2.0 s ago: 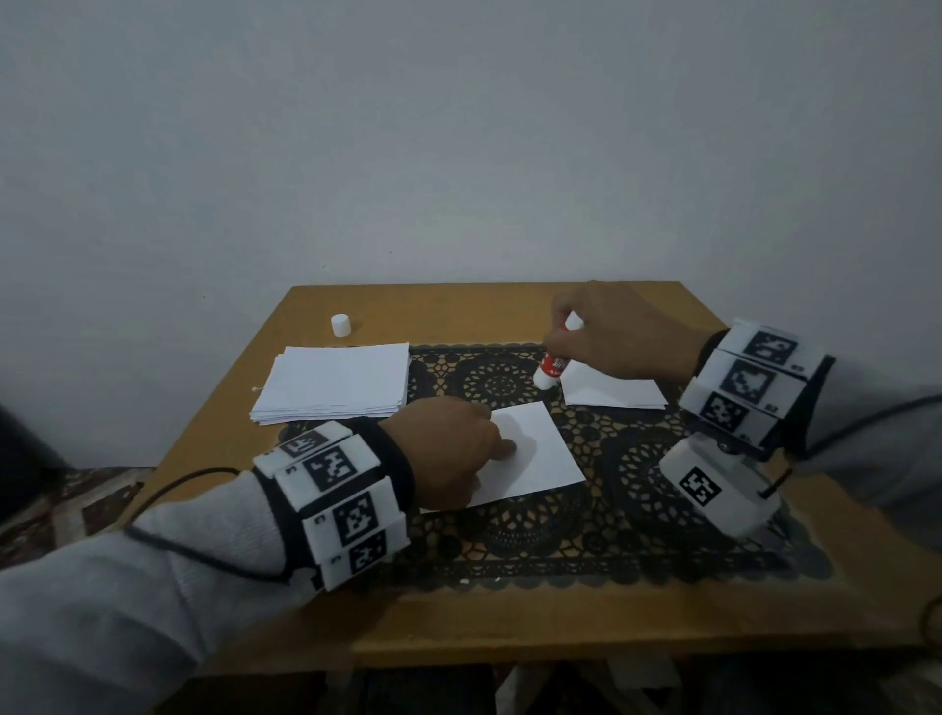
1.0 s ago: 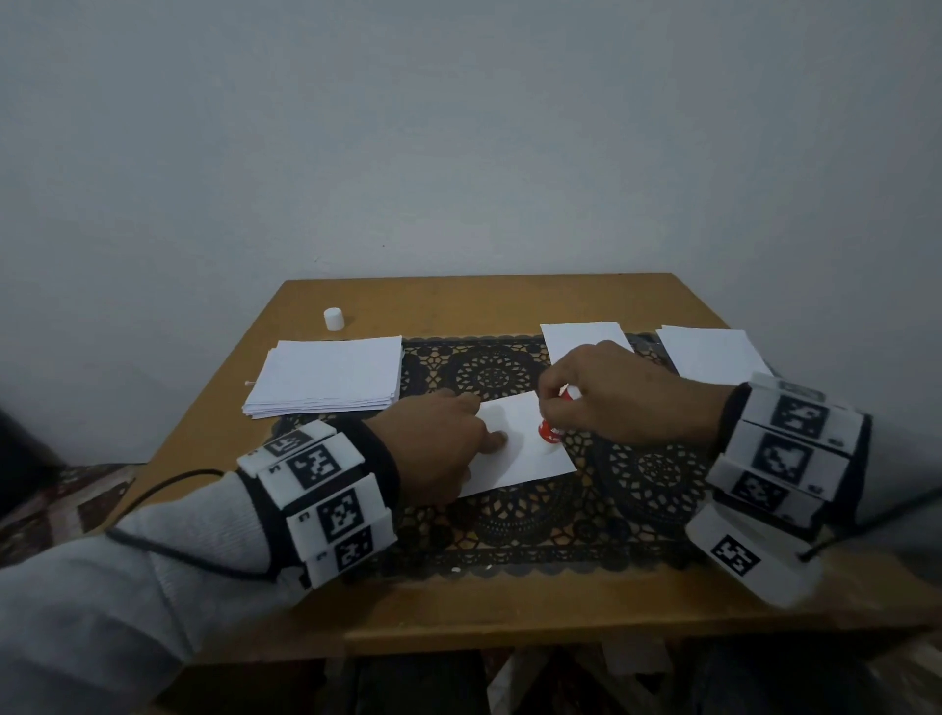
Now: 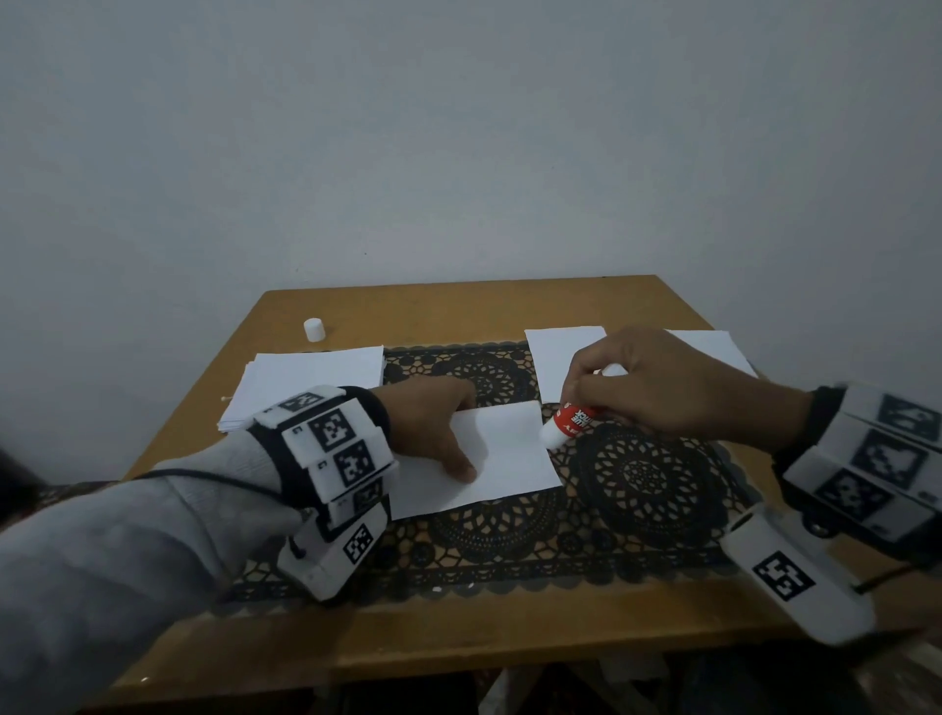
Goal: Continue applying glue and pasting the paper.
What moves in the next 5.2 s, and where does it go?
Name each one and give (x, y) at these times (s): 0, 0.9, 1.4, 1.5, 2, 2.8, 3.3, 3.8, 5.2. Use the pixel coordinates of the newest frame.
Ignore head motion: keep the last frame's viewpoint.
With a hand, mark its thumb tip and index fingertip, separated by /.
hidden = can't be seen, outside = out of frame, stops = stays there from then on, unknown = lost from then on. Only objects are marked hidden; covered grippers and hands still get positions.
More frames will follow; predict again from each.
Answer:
red and white glue stick: (574, 419) (510, 392) (499, 407) (498, 422) (502, 476) (551, 392) (553, 401) (557, 431) (502, 292)
white paper sheet: (477, 456) (464, 455) (464, 456) (463, 457) (457, 433) (491, 452) (496, 459) stops
left hand: (475, 470)/(472, 417) (453, 462)/(457, 422) (454, 461)/(457, 421) (454, 461)/(457, 420) (458, 365)/(481, 349) (449, 439)/(465, 426) (452, 469)/(478, 430) (452, 472)/(477, 429) (458, 460)/(475, 445)
right hand: (566, 383)/(569, 413) (505, 368)/(510, 385) (500, 386)/(503, 403) (499, 401)/(502, 418) (491, 457)/(495, 475) (546, 372)/(548, 394) (548, 379)/(554, 398) (545, 422)/(547, 433) (498, 312)/(511, 291)

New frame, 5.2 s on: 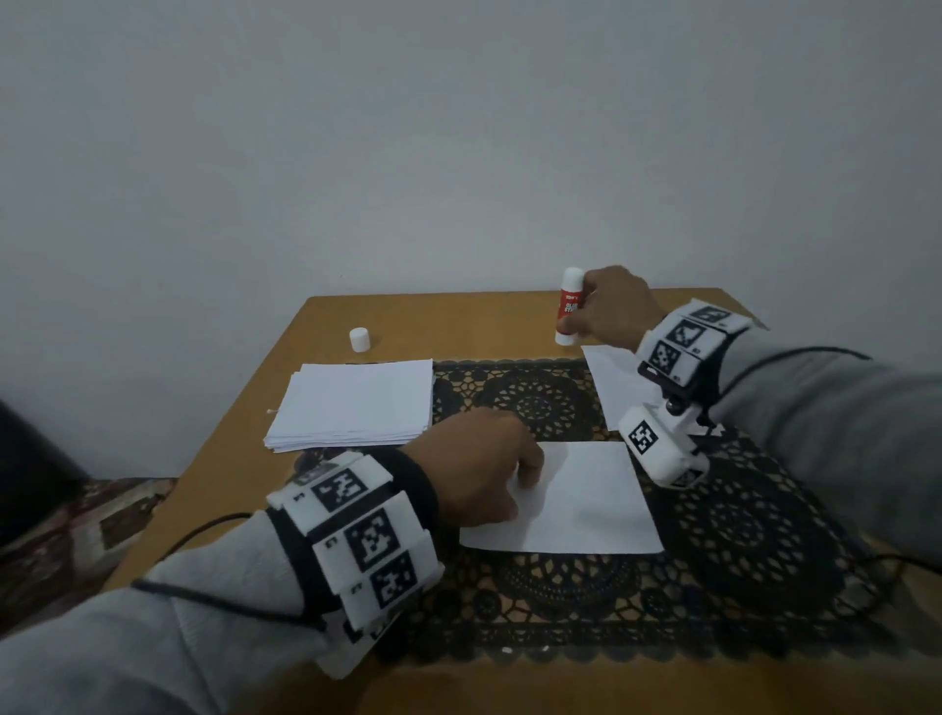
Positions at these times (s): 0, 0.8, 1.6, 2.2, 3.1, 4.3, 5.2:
white paper sheet: (559, 497) (566, 507) (580, 514) (579, 515) (573, 515) (573, 516) (606, 507)
white paper sheet: (824, 398) (824, 398) (819, 396) (808, 396) (808, 345) (795, 362) (868, 336)
left hand: (521, 493)/(538, 476) (517, 503)/(533, 477) (517, 505)/(536, 480) (519, 505)/(536, 479) (517, 472)/(537, 477) (519, 469)/(539, 476) (645, 448)/(650, 449)
right hand: (556, 326)/(569, 304) (693, 347)/(691, 333) (771, 435)/(768, 408) (771, 417)/(770, 405) (804, 333)/(831, 352) (825, 378)/(792, 393) (843, 360)/(834, 375)

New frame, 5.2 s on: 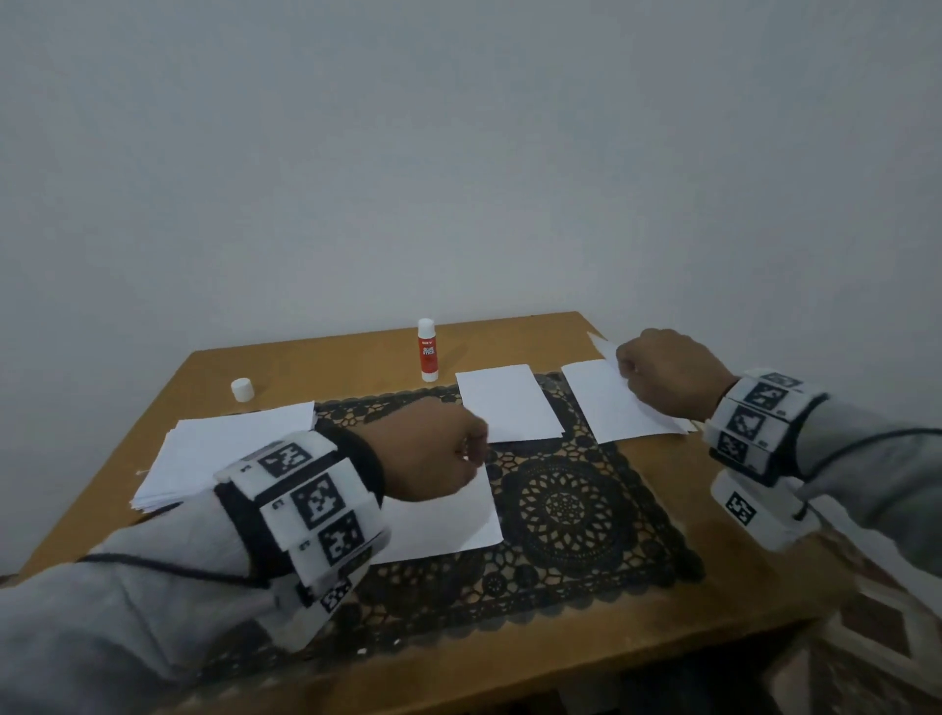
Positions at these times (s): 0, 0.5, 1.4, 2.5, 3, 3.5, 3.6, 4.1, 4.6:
white paper sheet: (606, 349) (602, 356) (608, 273) (389, 436) (401, 479) (401, 484) (402, 485) (404, 485) (412, 480)
left hand: (479, 456)/(488, 456) (632, 454)/(628, 421) (627, 463)/(617, 446) (329, 415)/(315, 426) (354, 440)/(335, 449) (355, 451)/(339, 456) (355, 451)/(339, 456) (363, 455)/(360, 439) (378, 492)/(407, 428)
right hand: (639, 365)/(637, 378) (630, 379)/(613, 369) (644, 245)/(644, 243) (444, 436)/(462, 448) (453, 486)/(479, 493) (455, 494)/(483, 497) (454, 494)/(484, 495) (449, 497)/(485, 478) (402, 598)/(410, 490)

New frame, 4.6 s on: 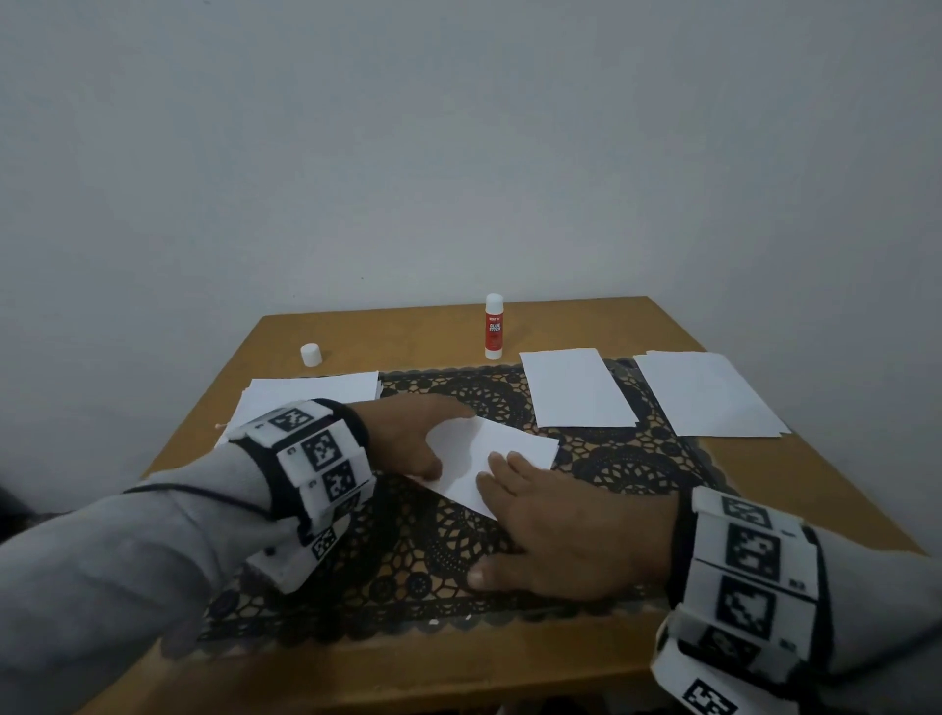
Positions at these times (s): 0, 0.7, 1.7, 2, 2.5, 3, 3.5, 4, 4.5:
white paper sheet: (480, 457) (472, 485) (479, 477) (472, 482) (474, 485) (477, 485) (474, 487) (470, 493) (413, 437)
left hand: (444, 466)/(473, 404) (451, 484)/(460, 437) (431, 521)/(447, 444) (426, 520)/(445, 442) (467, 596)/(452, 495) (464, 562)/(440, 471) (461, 514)/(443, 442) (439, 482)/(431, 449) (348, 415)/(346, 419)
right hand: (473, 575)/(478, 467) (500, 566)/(496, 478) (452, 639)/(451, 501) (486, 606)/(485, 486) (519, 532)/(513, 451) (522, 538)/(510, 452) (514, 510)/(520, 472) (508, 494)/(514, 466) (487, 427)/(512, 451)

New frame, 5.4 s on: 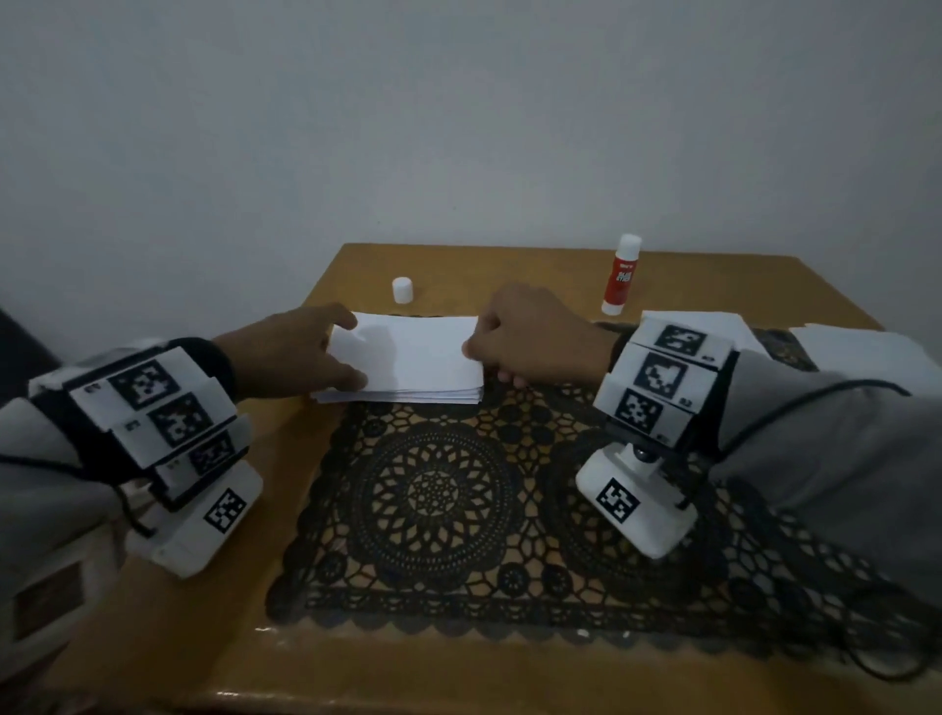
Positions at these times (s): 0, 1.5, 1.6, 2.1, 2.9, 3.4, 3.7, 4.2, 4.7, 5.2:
white paper sheet: (408, 352) (465, 341) stops
white paper sheet: (706, 324) (724, 362) (726, 362) (720, 355) (729, 349) (727, 354) (726, 355) (729, 356) (733, 351) (716, 348)
left hand: (371, 382)/(358, 324) (705, 407)/(710, 361) (706, 407)/(713, 361) (715, 384)/(710, 367) (731, 358)/(706, 372) (718, 382)/(692, 375) (722, 377)/(697, 379) (714, 378)/(699, 378) (708, 378)/(701, 375) (690, 329)/(694, 334)
right hand: (474, 341)/(496, 353) (792, 332)/(776, 342) (785, 334)/(773, 342) (789, 336)/(776, 341) (778, 338)/(770, 346) (787, 334)/(778, 347) (786, 326)/(782, 340) (776, 311)/(793, 337) (789, 302)/(804, 327) (796, 273)/(807, 310)

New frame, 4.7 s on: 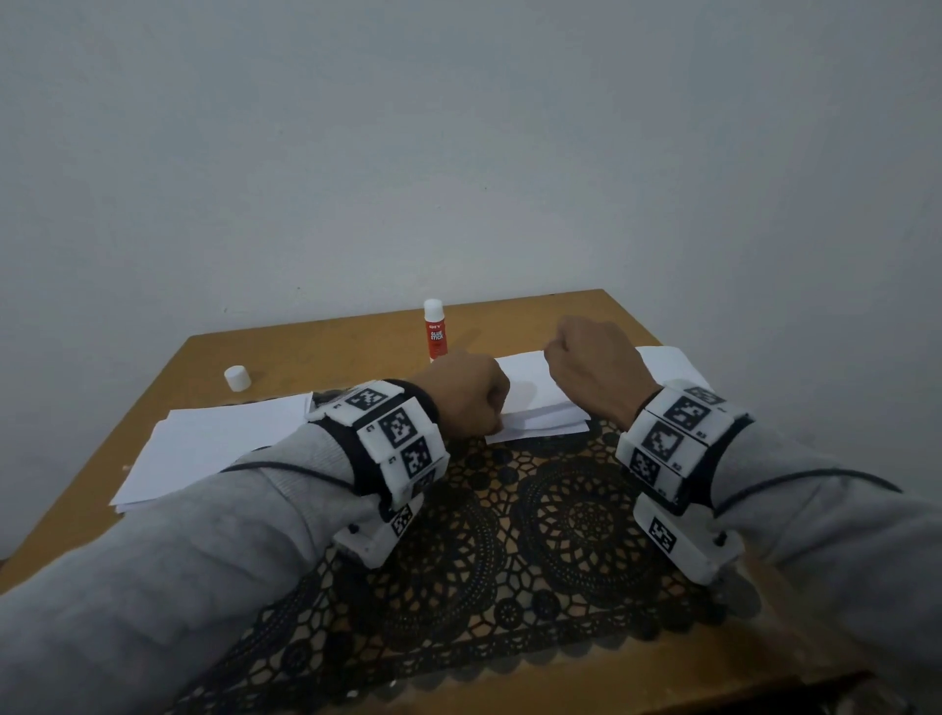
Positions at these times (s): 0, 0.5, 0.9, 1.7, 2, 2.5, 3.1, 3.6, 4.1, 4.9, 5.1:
red and white glue stick: (436, 332) (436, 332) (436, 332) (436, 332) (436, 332) (436, 332) (436, 332) (436, 332) (432, 334) (378, 422) (323, 474)
white paper sheet: (528, 386) (514, 386) (470, 385) (513, 376) (501, 365) (443, 312) (408, 509) (392, 554) (395, 557) (378, 561) (377, 565)
left hand: (501, 416)/(492, 416) (480, 376)/(484, 380) (412, 366)/(421, 362) (476, 380)/(475, 376) (467, 375)/(464, 371) (375, 327)/(362, 328) (310, 474)/(327, 492) (274, 503)/(318, 518) (334, 526)/(364, 475) (305, 653)/(351, 568) (295, 658)/(348, 563)
right hand: (557, 339)/(570, 359) (552, 317)/(570, 345) (530, 335)/(551, 361) (559, 337)/(547, 342) (552, 348)/(544, 354) (531, 328)/(542, 353) (520, 351)/(533, 369) (511, 371)/(519, 377) (424, 347)/(441, 332) (364, 400)/(407, 394) (305, 458)/(336, 444)

